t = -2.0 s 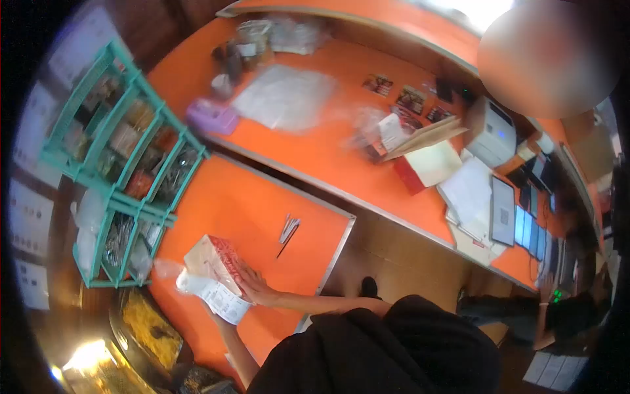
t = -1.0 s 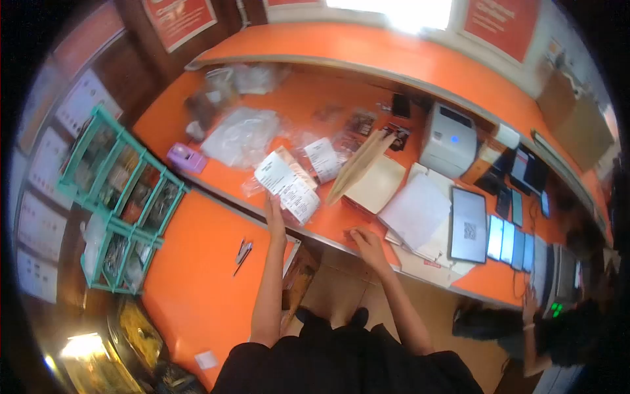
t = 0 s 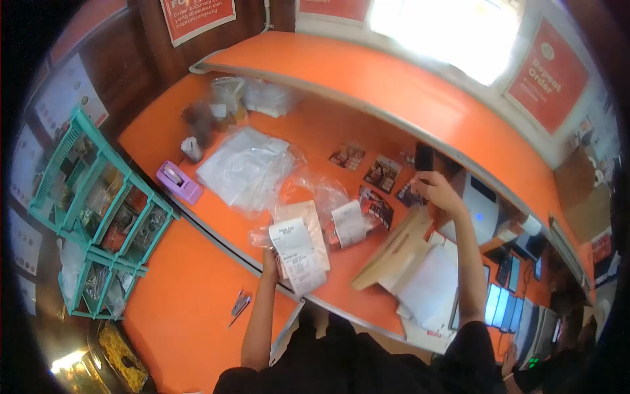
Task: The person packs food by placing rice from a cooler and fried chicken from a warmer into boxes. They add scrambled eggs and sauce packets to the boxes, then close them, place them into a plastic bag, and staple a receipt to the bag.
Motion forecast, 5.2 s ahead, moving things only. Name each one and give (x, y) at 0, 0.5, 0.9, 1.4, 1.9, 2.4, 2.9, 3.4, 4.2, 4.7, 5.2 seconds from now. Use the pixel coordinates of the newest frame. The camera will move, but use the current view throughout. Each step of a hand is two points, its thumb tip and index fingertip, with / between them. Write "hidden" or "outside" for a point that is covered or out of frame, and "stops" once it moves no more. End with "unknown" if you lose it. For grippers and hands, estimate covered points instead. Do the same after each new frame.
bagged food box with receipt: (298, 244) (293, 246) (298, 234) (287, 232) (281, 231) (281, 230) (277, 240) (279, 265) stops
printed promo card: (382, 173) (382, 173) (382, 167) (375, 165) (343, 209) (307, 288) (306, 275) (285, 264) (248, 242) (244, 248) (245, 252)
left hand: (265, 237)/(284, 234) (264, 235)/(274, 238) (309, 267)/(262, 256) (294, 268)/(248, 246) (285, 265)/(238, 242) (279, 265)/(247, 235) (265, 273)/(238, 241) (258, 297)/(236, 255) (265, 303)/(244, 242) (249, 254)/(250, 243) (256, 254)/(254, 253)
right hand: (411, 185)/(411, 191) (386, 175)/(389, 159) (392, 159)/(393, 148) (400, 154)/(398, 146) (375, 202)/(374, 191) (321, 280)/(323, 268) (326, 270)/(329, 259) (308, 224)/(296, 226) (282, 232)/(277, 235) (284, 235)/(282, 242) (288, 206)/(286, 209)

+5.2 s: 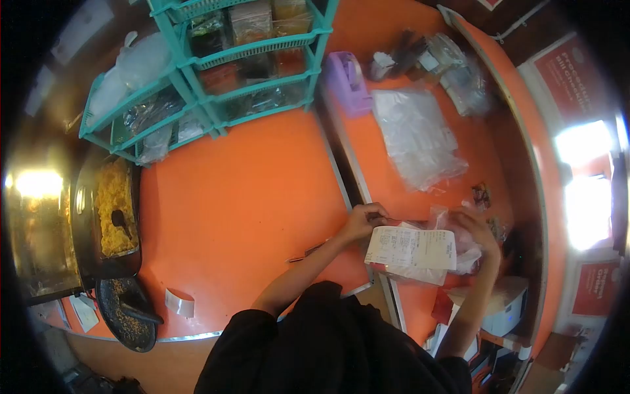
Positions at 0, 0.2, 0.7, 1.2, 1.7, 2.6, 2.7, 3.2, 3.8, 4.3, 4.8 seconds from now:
bagged food box with receipt: (411, 253) (413, 255) (430, 247) (423, 253) (419, 259) (403, 261) (399, 261) (411, 257) (419, 263) stops
printed promo card: (396, 221) (402, 221) hidden hidden hidden (425, 211) (417, 226) (444, 231) hidden hidden hidden
metal stapler: (317, 249) (317, 249) (333, 242) (355, 233) (385, 218) (474, 248) (470, 255) (473, 260) (477, 248) (469, 239) (459, 233)
left hand: (387, 222)/(388, 220) (390, 221)/(391, 218) (393, 224)/(394, 216) (389, 221)/(394, 216) (387, 222)/(391, 216) (406, 201)/(414, 192) (402, 213)/(409, 216) (445, 232)/(436, 231) (451, 242)/(446, 237) stops
right hand: (460, 218)/(452, 215) (485, 207)/(478, 201) (313, 270)/(310, 257) (316, 263)/(317, 251) (378, 222)/(381, 217) (480, 247)/(468, 244) (477, 252)/(466, 249) (480, 254)/(472, 250) (483, 246)/(476, 244) (471, 246)/(474, 236) (458, 247)/(463, 234)

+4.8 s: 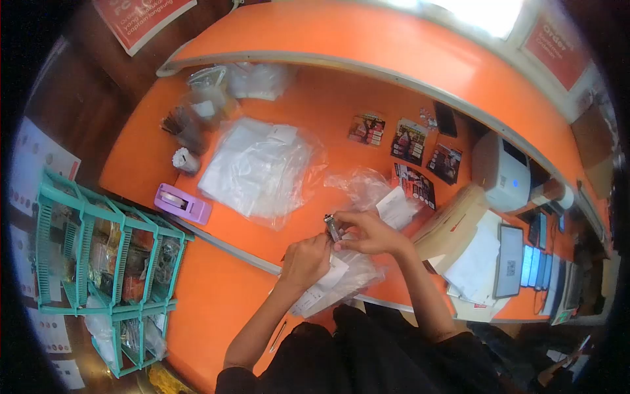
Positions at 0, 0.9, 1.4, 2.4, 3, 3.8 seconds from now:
bagged food box with receipt: (340, 278) (330, 279) (322, 274) (328, 245) stops
metal stapler: (333, 229) (325, 225) (387, 242) (257, 311) stops
thin dark pen: (279, 336) (279, 336) (279, 336) (274, 350) (415, 287) (457, 308)
left hand: (330, 243)/(324, 244) (320, 245)/(320, 239) (331, 305)/(308, 269) outside (316, 338)/(326, 338) (486, 301)/(471, 310)
right hand: (337, 248)/(335, 228) (330, 246)/(333, 230) (368, 267)/(365, 234) (281, 346)/(274, 346) (409, 298)/(411, 287) (515, 334)/(517, 330)

